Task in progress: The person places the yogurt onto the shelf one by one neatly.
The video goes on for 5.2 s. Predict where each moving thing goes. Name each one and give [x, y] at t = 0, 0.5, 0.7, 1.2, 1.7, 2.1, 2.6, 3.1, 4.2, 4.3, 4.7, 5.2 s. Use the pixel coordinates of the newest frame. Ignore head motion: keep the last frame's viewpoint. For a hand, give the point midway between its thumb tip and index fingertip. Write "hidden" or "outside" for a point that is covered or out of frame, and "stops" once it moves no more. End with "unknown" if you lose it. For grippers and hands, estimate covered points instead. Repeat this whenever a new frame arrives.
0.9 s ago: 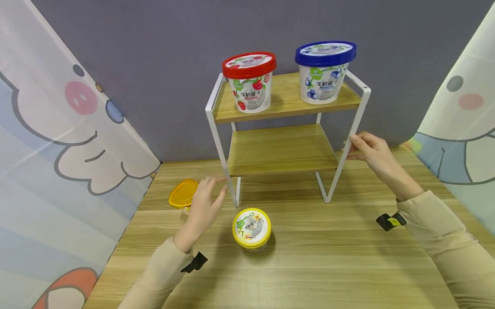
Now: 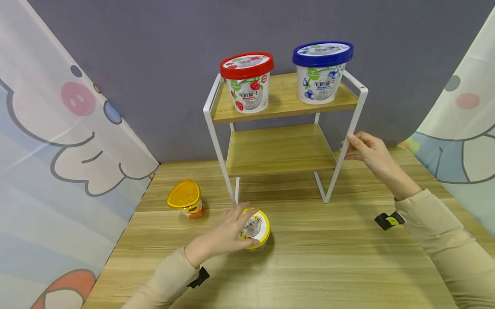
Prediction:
yogurt cup with round yellow lid: [252, 230] [252, 230] [252, 230] [252, 229] [251, 229] [252, 229] [256, 222] [262, 204] [296, 174] [300, 172] [309, 163] [311, 158]
left hand: [257, 229] [259, 238] [259, 238] [260, 238] [259, 239] [259, 239] [262, 232] [269, 211] [306, 179] [309, 176] [318, 165] [322, 159]

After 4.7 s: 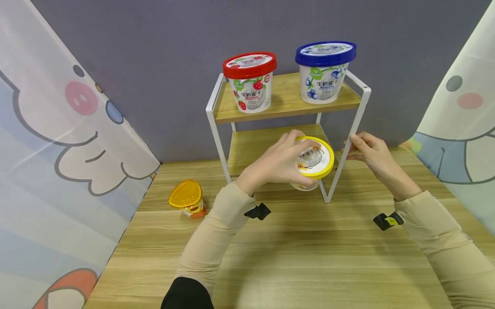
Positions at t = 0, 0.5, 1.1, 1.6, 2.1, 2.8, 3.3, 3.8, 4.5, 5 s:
yogurt cup with round yellow lid: [312, 162] [313, 158] [314, 157] [314, 155] [313, 154] [314, 153] [313, 152] [314, 149] stops
left hand: [321, 165] [325, 159] [326, 156] [326, 154] [325, 152] [320, 160] [317, 157] [318, 154] [319, 150] [319, 148]

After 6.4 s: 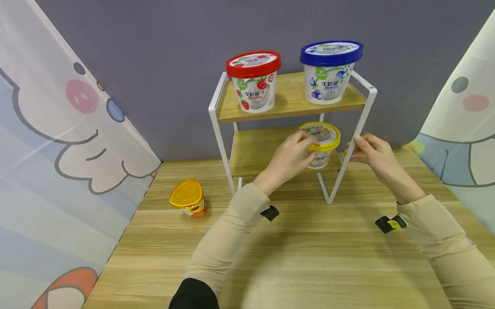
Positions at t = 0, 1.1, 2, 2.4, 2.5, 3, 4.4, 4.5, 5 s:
left hand: [321, 149] [295, 172] [246, 191] [225, 195] [221, 195] [200, 198] [190, 198] stops

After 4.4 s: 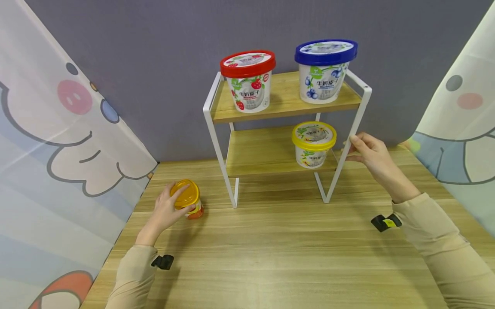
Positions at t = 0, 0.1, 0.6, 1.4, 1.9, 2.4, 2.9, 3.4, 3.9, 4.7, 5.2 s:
orange cup with triangular lid: [186, 198] [187, 198] [187, 198] [186, 200] [190, 199] [196, 200] [204, 198] [215, 192] [235, 178] [255, 162] [255, 156]
left hand: [187, 199] [187, 199] [187, 199] [187, 201] [191, 201] [198, 203] [207, 205] [221, 198] [246, 185] [265, 160] [265, 151]

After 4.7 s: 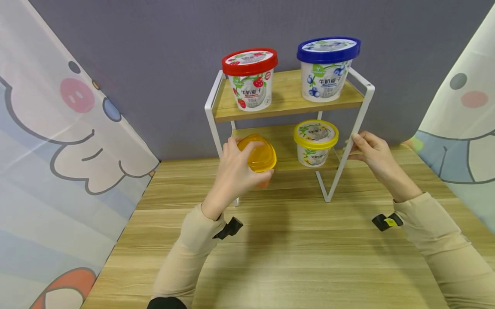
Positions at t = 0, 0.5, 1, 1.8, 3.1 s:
orange cup with triangular lid: [257, 160] [256, 155] [254, 152] [254, 151] hidden
left hand: [266, 159] [267, 150] [263, 148] [256, 150] unknown

